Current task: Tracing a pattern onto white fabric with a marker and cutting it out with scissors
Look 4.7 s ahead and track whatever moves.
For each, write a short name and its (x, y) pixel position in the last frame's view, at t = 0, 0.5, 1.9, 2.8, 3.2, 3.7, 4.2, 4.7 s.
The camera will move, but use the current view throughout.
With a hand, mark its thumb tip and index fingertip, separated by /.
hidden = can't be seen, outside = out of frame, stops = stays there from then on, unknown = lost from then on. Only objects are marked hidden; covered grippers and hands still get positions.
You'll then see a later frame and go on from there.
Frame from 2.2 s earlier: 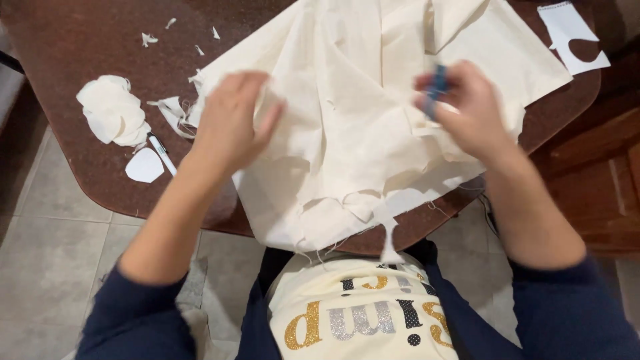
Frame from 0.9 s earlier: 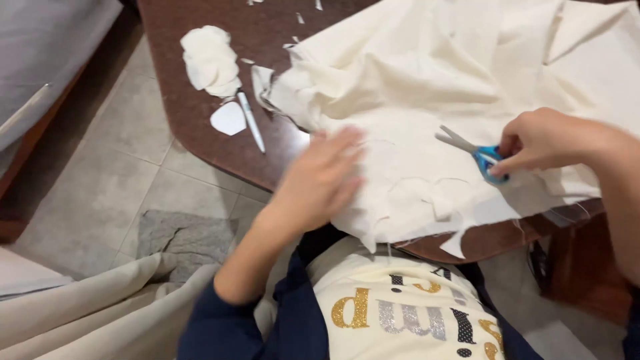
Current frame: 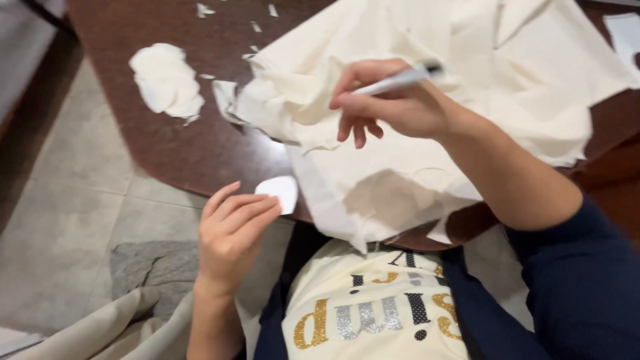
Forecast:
white marker pen with black end: (390, 82) (436, 134) (433, 127) (438, 110) (435, 118) (439, 111) (442, 106) (431, 106)
small petal-shaped paper template: (278, 194) (392, 148) (394, 142) (391, 141) stops
left hand: (265, 209)/(279, 211) (325, 146)/(347, 136) (379, 179)/(401, 164) (384, 182)/(404, 155) (389, 180)/(403, 155) (395, 179)/(403, 156) (398, 181)/(404, 155) (403, 186)/(406, 155)
right hand: (336, 101)/(337, 111) (406, 144)/(411, 129) (406, 157)/(405, 155) (406, 140)/(410, 139) (405, 141)/(413, 142) (411, 132)/(417, 135) (411, 120)/(415, 122) (398, 123)/(395, 120)

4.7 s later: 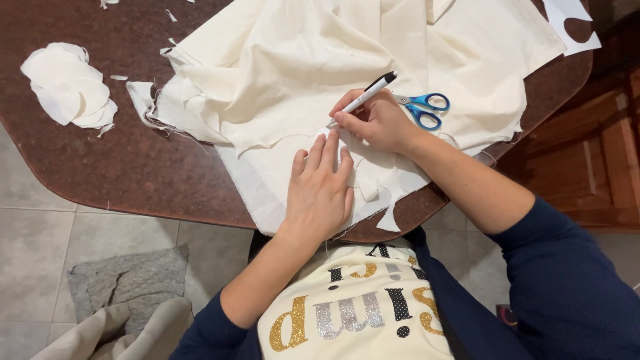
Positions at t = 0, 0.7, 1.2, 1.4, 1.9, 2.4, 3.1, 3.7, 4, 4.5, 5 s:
white marker pen with black end: (364, 97) (378, 98) (381, 103) (395, 89) (349, 94) (350, 96) (347, 108) (350, 106) (360, 112) (356, 120) (371, 118)
small petal-shaped paper template: (329, 136) (332, 137) (331, 137) (332, 137) (329, 141) (329, 141) (329, 149) (330, 147) (330, 141) (326, 140) (331, 140)
left hand: (346, 183)/(346, 151) (343, 186)/(347, 146) (344, 186)/(347, 143) (345, 185)/(347, 143) (336, 194)/(338, 157) (335, 194)/(338, 157) (331, 196)/(334, 161) (330, 194)/(336, 160) (323, 191)/(330, 162) (317, 185)/(321, 145) (319, 165)/(330, 151)
right hand: (336, 118)/(332, 113) (352, 113)/(351, 111) (355, 119)/(354, 116) (362, 105)/(359, 101) (322, 120)/(324, 115) (326, 120)/(326, 115) (325, 135)/(326, 133) (324, 131)/(323, 127) (333, 138)/(333, 135) (329, 143)/(330, 140) (346, 145)/(344, 141)

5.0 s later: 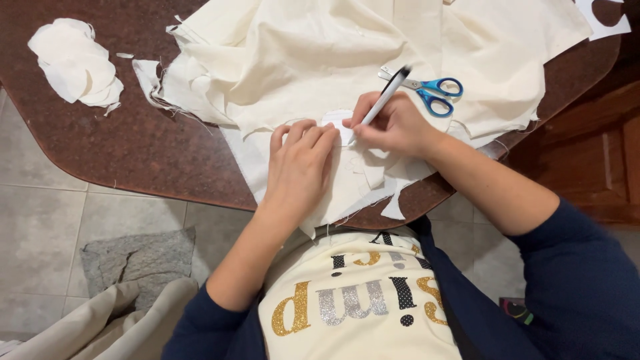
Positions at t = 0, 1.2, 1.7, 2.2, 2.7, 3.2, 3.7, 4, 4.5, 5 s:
blue-handled scissors: (423, 87) (423, 87) (423, 92) (441, 93) (530, 139) (428, 201) (420, 186) stops
large white fabric: (360, 75) (360, 75) (360, 75) (383, 65) (413, 53) (393, 58) (389, 61) (395, 62) (395, 64) (394, 69)
white marker pen with black end: (380, 103) (206, 152) (161, 125) stops
small petal-shaped paper template: (338, 126) (148, 147) (137, 138) stops
left hand: (325, 151)/(336, 136) (139, 171)/(137, 149) (262, 197)/(271, 157) (325, 105)/(332, 94) (414, 132)/(412, 72) (425, 141)/(416, 80) (424, 144)/(409, 83) (427, 149)/(410, 80) (427, 146)/(408, 78) (426, 152)/(415, 85)
right hand: (353, 131)/(351, 127) (237, 176)/(219, 147) (419, 86)/(421, 70) (446, 109)/(460, 100) (496, 156)/(478, 151) (426, 220)/(408, 235) (416, 202)/(396, 219) (416, 202)/(396, 220) (411, 205)/(398, 226) (412, 205)/(400, 226)

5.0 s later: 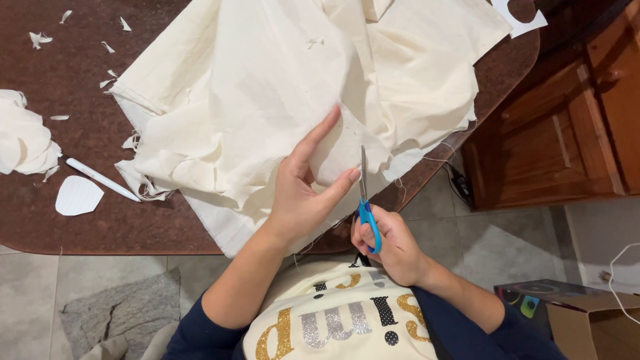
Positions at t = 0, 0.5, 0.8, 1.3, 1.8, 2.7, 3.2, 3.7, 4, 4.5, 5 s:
blue-handled scissors: (365, 205) (366, 205) (366, 203) (366, 202) (366, 199) (355, 172) (355, 172) (354, 174) (356, 172) (354, 173) (354, 164)
large white fabric: (305, 98) (303, 98) (302, 100) (300, 101) (296, 102) (299, 85) (298, 86) (295, 82) (297, 83) (294, 83) (291, 85)
left hand: (357, 170)/(332, 109) (356, 174)/(334, 111) (359, 179)/(340, 113) (355, 177)/(336, 112) (355, 181)/(336, 116) (347, 146)/(343, 86) (349, 149)/(345, 93) (342, 146)/(338, 85) (346, 153)/(349, 95) (330, 136)/(331, 94) (331, 136)/(329, 86)
right hand: (361, 221)/(356, 242) (360, 219)/(357, 239) (363, 219)/(357, 234) (359, 221)/(357, 239) (362, 218)/(360, 236) (349, 189)/(342, 199) (347, 187)/(343, 200) (344, 190)/(346, 208) (349, 191)/(347, 207) (347, 191)/(348, 208) (354, 179)/(346, 195)

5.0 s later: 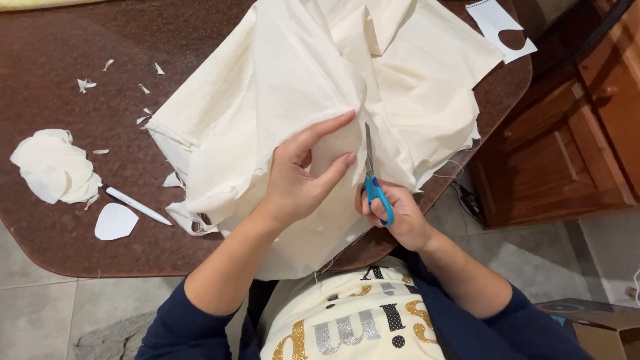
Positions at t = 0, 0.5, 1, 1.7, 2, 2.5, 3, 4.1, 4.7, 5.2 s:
blue-handled scissors: (372, 180) (378, 184) (408, 198) (380, 178) (385, 181) (386, 180) (394, 180) (389, 177) (384, 176) (371, 170)
large white fabric: (318, 112) (314, 112) (310, 118) (307, 119) (306, 120) (308, 120) (306, 122) (307, 124) (309, 124) (309, 109)
left hand: (352, 155)/(350, 112) (346, 155)/(347, 112) (348, 159)/(352, 120) (351, 163)/(352, 119) (347, 161)/(350, 118) (350, 168)/(355, 125) (350, 173)/(358, 132) (353, 182)/(361, 135) (353, 186)/(363, 138) (327, 155)/(327, 117)
right hand: (373, 194)/(364, 210) (376, 203)/(381, 220) (421, 220)/(438, 241) (386, 200)/(397, 217) (389, 202)/(409, 213) (393, 198)/(410, 207) (403, 200)/(430, 198) (401, 198)/(423, 196) (396, 196)/(419, 196) (379, 190)/(399, 196)

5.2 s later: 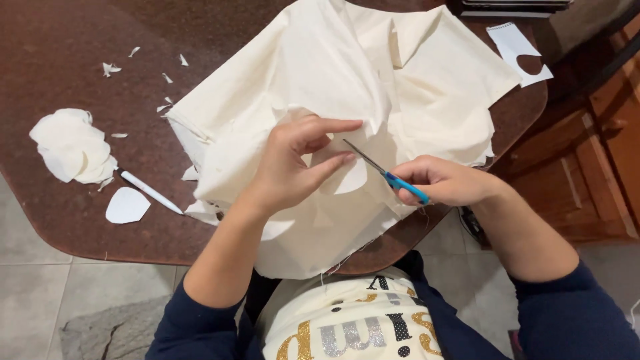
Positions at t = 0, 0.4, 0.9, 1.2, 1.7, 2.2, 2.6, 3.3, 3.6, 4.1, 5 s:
blue-handled scissors: (388, 176) (374, 173) (386, 177) (381, 176) (390, 180) (393, 179) (396, 152) (380, 159) (369, 159) (351, 163) (357, 171)
large white fabric: (338, 110) (331, 112) (331, 114) (330, 119) (329, 124) (327, 128) (333, 117) (344, 118) (339, 121) (322, 127) (319, 134)
left hand: (350, 156)/(355, 119) (351, 162)/(355, 118) (348, 167)/(354, 124) (351, 175)/(361, 133) (355, 191)/(374, 149) (356, 204)/(374, 160) (322, 170)/(329, 119) (342, 147)/(315, 111) (333, 160)/(291, 121) (320, 168)/(270, 130) (311, 181)/(267, 141)
right hand: (395, 196)/(414, 204) (380, 191)/(388, 204) (391, 195)/(409, 200) (388, 196)/(406, 200) (404, 200)/(423, 198) (412, 194)/(435, 176) (423, 163)/(425, 166) (391, 176)/(393, 189) (380, 178)/(382, 187) (361, 187)/(365, 183) (371, 195)/(394, 181)

